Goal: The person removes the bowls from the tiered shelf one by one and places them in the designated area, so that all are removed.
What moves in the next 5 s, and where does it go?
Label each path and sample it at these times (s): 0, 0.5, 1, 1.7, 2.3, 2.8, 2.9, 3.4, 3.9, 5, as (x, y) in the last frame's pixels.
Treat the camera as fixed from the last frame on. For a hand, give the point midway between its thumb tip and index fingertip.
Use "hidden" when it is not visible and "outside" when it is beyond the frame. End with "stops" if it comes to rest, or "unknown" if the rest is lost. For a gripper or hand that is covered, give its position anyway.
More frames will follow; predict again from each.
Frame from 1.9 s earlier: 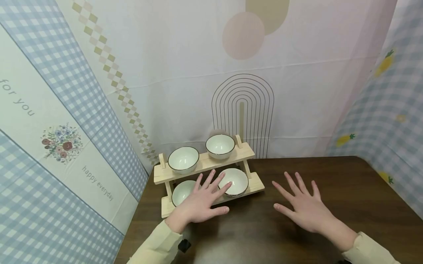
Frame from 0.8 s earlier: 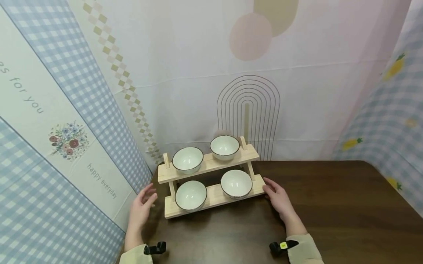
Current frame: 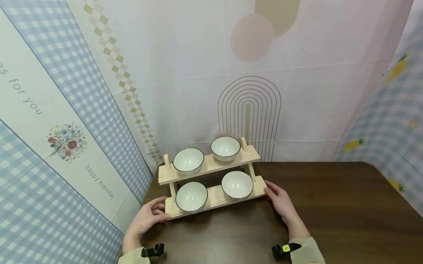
two-tier wooden shelf: (211, 179) (211, 179) (215, 180) (220, 181) (222, 177) stops
left hand: (170, 205) (170, 206) (171, 201) (172, 195) (175, 192) (179, 189) stops
right hand: (266, 184) (266, 185) (270, 190) (272, 197) (274, 193) (276, 186) (278, 183) (268, 176) (257, 183) (256, 183)

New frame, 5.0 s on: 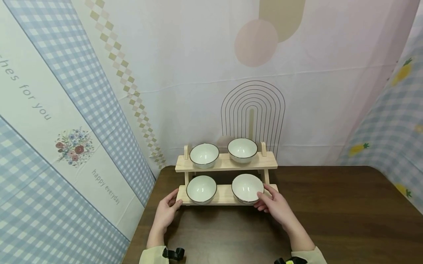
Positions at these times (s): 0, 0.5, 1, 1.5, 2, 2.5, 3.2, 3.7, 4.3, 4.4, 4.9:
white bowl with dark rim: (248, 188) (253, 188) (264, 192) (282, 195) (294, 194) (297, 190) (294, 189) stops
right hand: (260, 188) (265, 188) (276, 191) (296, 194) (309, 195) stops

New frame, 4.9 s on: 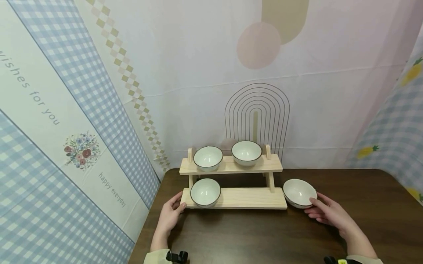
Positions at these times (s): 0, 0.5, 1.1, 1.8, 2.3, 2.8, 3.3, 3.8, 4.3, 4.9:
right hand: (316, 195) (317, 188) (324, 188) (326, 183) (305, 179) (244, 187) (219, 188) (218, 188) (217, 188) (220, 192)

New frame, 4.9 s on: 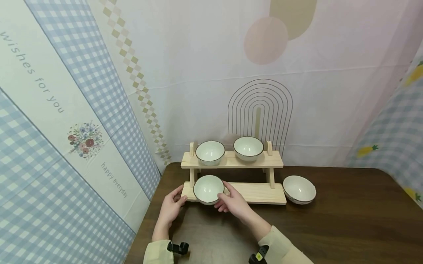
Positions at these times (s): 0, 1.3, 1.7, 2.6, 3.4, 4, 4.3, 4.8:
white bowl with dark rim: (209, 190) (295, 184) (325, 179) (339, 192) (337, 196) (336, 197) stops
right hand: (221, 187) (308, 183) (338, 182) (350, 196) (351, 200) (350, 201) stops

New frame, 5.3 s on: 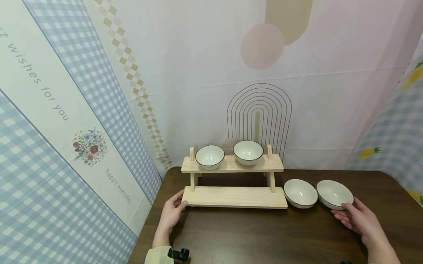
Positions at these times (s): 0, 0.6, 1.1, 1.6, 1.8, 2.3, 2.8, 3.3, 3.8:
white bowl with dark rim: (334, 194) (334, 193) (334, 194) (333, 214) stops
left hand: (187, 195) (187, 195) (187, 195) (182, 190) (182, 184) (182, 169) (181, 162) (182, 160) (186, 163)
right hand: (348, 198) (350, 197) (354, 197) (355, 187) (341, 182) (299, 171) (276, 158) (262, 154) (260, 153)

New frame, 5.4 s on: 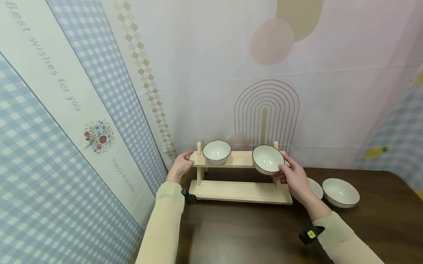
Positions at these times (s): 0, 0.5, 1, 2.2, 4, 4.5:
white bowl with dark rim: (268, 160) (292, 188) (347, 192) (381, 213) (376, 203) (376, 203)
right hand: (282, 158) (307, 186) (363, 193) (403, 223) (414, 212) (396, 190)

